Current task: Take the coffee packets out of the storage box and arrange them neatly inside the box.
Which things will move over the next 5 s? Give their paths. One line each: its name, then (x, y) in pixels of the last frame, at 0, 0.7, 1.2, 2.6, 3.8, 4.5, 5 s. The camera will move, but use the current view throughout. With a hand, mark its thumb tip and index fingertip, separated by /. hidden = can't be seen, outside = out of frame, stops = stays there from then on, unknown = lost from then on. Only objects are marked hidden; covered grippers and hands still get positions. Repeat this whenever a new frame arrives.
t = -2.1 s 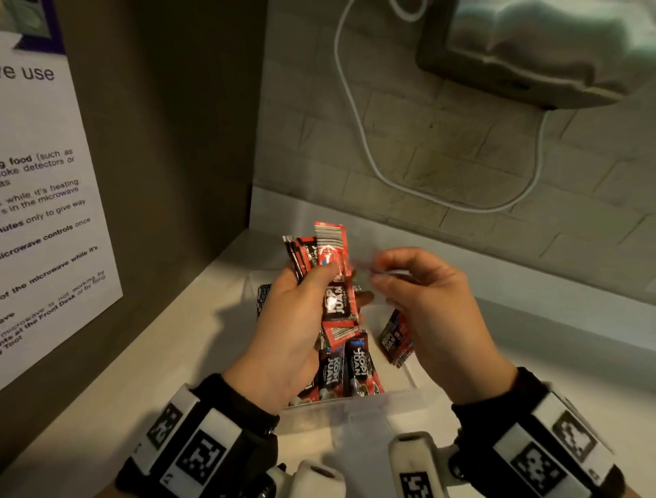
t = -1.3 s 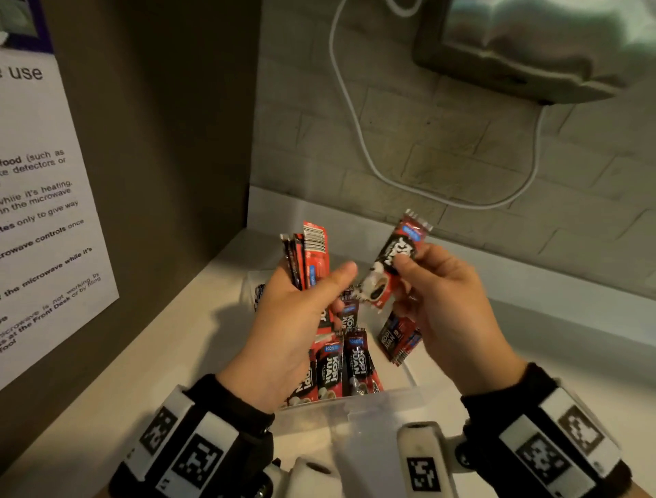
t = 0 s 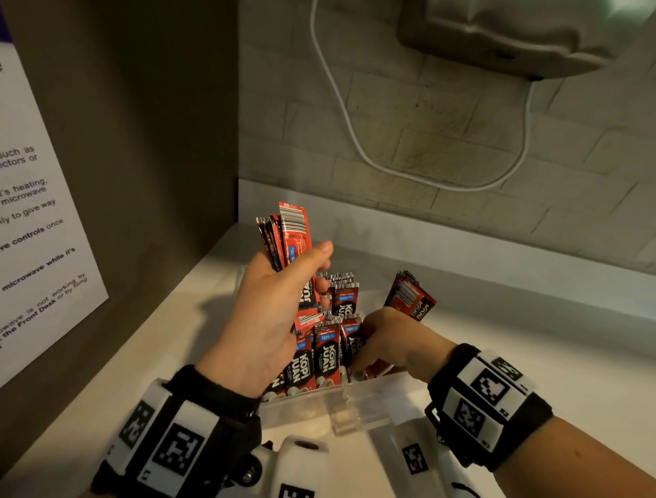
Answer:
bunch of red and black coffee packets: (291, 262) (287, 258) (281, 256) (302, 262) (281, 266) (287, 269) (317, 283)
red and black coffee packet: (354, 344) (350, 320) (347, 339) (347, 351) (347, 351) hidden hidden
red and black coffee packet: hidden hidden hidden hidden (377, 294) (352, 349) (348, 352)
left hand: (332, 242)/(322, 243) (325, 237)/(317, 240) (319, 233)/(310, 234) (323, 237)/(327, 240) (295, 227)/(304, 229) (301, 231)/(314, 237) (359, 261)/(353, 259)
right hand: (350, 372)/(351, 352) (335, 330)/(343, 305) (335, 349)/(335, 308) (365, 307)/(360, 289) (384, 295)/(382, 296) (359, 348)/(362, 348) (362, 238)/(358, 244)

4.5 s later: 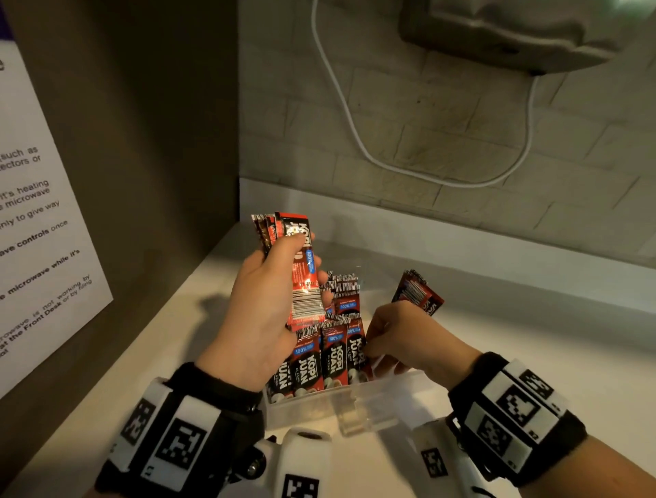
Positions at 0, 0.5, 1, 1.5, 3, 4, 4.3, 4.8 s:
bunch of red and black coffee packets: (293, 268) (325, 281) (306, 274) (298, 277) (322, 274) (310, 271) (319, 271) (317, 267)
red and black coffee packet: hidden (345, 289) (378, 259) (376, 338) (359, 351) hidden hidden hidden
red and black coffee packet: hidden hidden hidden hidden (368, 268) (365, 348) (368, 348) (368, 353)
left hand: (307, 230)/(320, 235) (367, 259)/(360, 257) (359, 265)/(333, 247) (308, 235)/(319, 237) (365, 264)/(361, 265) (314, 236)/(327, 249) (335, 245)/(340, 243) (348, 244)/(356, 254)
right hand: (365, 346)/(369, 346) (369, 236)/(365, 242) (380, 247)/(391, 226) (385, 316)/(385, 312) (397, 221)/(397, 216) (367, 334)/(373, 322) (366, 336)/(378, 307) (378, 247)/(382, 243)

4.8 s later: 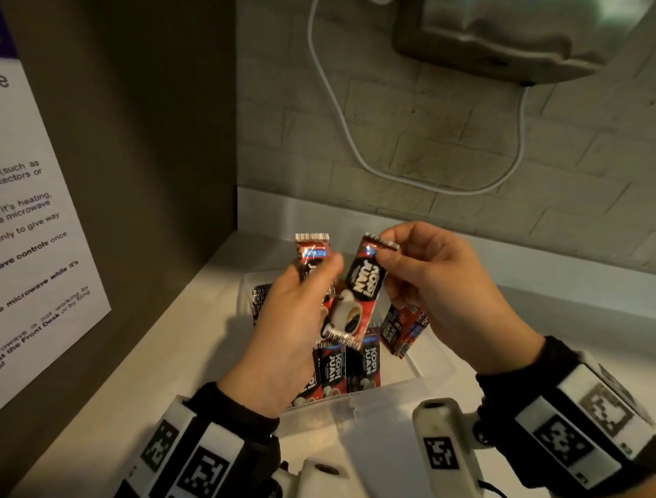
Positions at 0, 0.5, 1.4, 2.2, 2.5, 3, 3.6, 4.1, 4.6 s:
small bunch of red and black coffee packets: (404, 324) (404, 324) (404, 324) (404, 324) (404, 324) (404, 324) (416, 326) (419, 332) (413, 239)
red and black coffee packet: (360, 291) (373, 354) (368, 361) (358, 349) (360, 351) (364, 360) (366, 368) stops
left hand: (346, 253)/(354, 263) (324, 253)/(322, 239) (351, 349)/(346, 302) (333, 364)/(332, 273) (325, 390)/(343, 282) (328, 397)/(330, 278) (316, 390)/(315, 270) (319, 378)/(316, 253) (373, 244)/(391, 296)
right hand: (375, 255)/(379, 252) (379, 327)/(377, 328) (358, 385)/(357, 362) (338, 383)/(334, 344) (342, 383)/(338, 345) (352, 382)/(359, 360) (404, 318)/(395, 276) (413, 313)/(407, 295) (394, 243)/(413, 241)

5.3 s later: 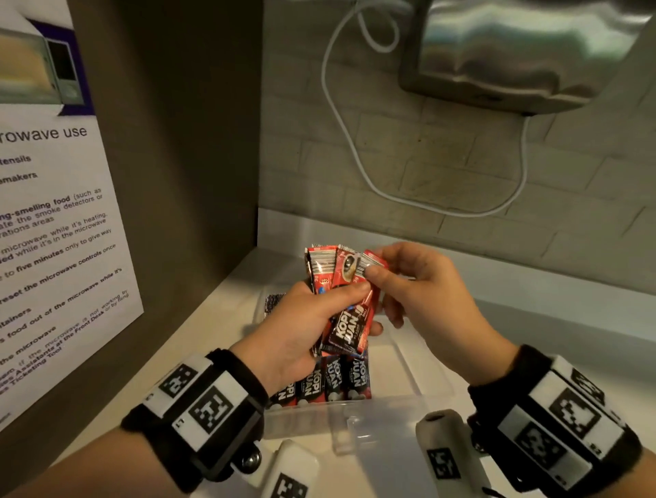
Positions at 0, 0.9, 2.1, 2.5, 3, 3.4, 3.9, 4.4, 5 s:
small bunch of red and black coffee packets: (340, 300) (303, 279) (302, 277) (328, 283) (304, 289) (309, 299) (311, 301) (315, 306) (322, 310)
pair of red and black coffee packets: hidden (349, 277) (371, 276) (374, 306) (369, 355) (352, 366) (343, 372) (344, 372) (339, 378)
left hand: (373, 285)/(381, 281) (338, 270)/(336, 274) (351, 283)/(341, 271) (376, 286)/(363, 275) (338, 262)/(334, 275) (344, 274)/(340, 287) (343, 276)/(342, 291) (338, 276)/(349, 296) (346, 288)/(351, 294)
right hand: (366, 267)/(370, 259) (382, 311)/(377, 276) (397, 284)/(416, 273) (377, 318)/(363, 291) (379, 365)/(358, 344) (351, 380)/(360, 365) (333, 385)/(361, 351) (332, 390)/(332, 372) (349, 361)/(363, 349)

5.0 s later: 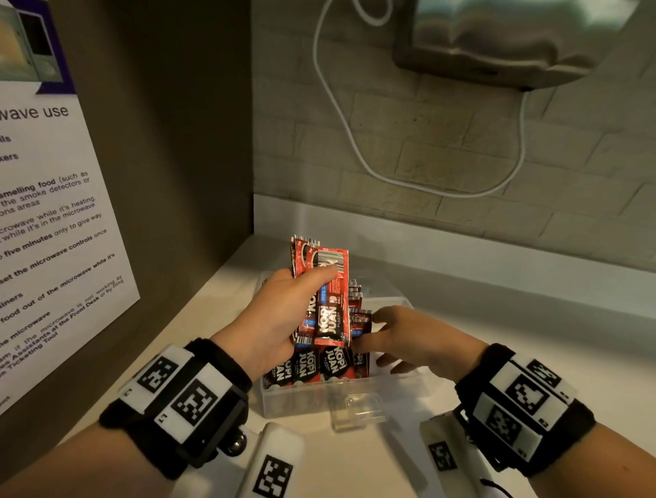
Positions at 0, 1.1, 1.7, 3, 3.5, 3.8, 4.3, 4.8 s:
small bunch of red and black coffee packets: (318, 292) (311, 268) (308, 272) (332, 281) (337, 276) (309, 274) (306, 276) (331, 293)
red and black coffee packet: hidden (381, 294) (414, 280) (393, 301) stops
red and black coffee packet: hidden hidden hidden (356, 309) (393, 299) (403, 291) (396, 302) (396, 303)
left hand: (341, 269)/(346, 275) (361, 285)/(339, 267) (346, 256)/(340, 271) (378, 291)/(372, 287) (380, 286)/(373, 275) (353, 263)/(347, 270) (344, 259)/(348, 277) (356, 277)/(366, 273)
right hand: (346, 342)/(360, 329) (399, 306)/(390, 285) (422, 272)/(413, 262) (362, 273)/(365, 270) (380, 307)/(370, 273) (406, 263)/(406, 266) (402, 292)/(402, 283) (398, 268)/(411, 251)

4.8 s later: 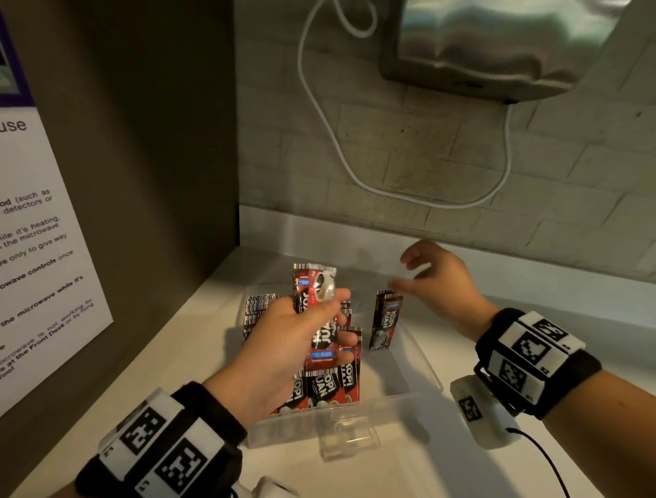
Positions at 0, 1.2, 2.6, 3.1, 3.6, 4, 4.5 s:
small bunch of red and black coffee packets: (318, 313) (309, 314) (326, 316) (370, 305) (409, 318) hidden hidden
red and black coffee packet: hidden (408, 297) (385, 324) (386, 332) hidden hidden hidden
left hand: (344, 296)/(355, 292) (314, 299)/(332, 302) (320, 342)/(335, 298) (358, 326)/(365, 289) (400, 267)/(411, 293) (391, 273)/(388, 302) (400, 283)/(391, 307)
right hand: (388, 283)/(401, 264) (406, 272)/(405, 274) (394, 313)/(397, 295) (377, 305)/(369, 271) (404, 309)/(393, 303) (387, 314)/(403, 286) (377, 324)/(383, 315)

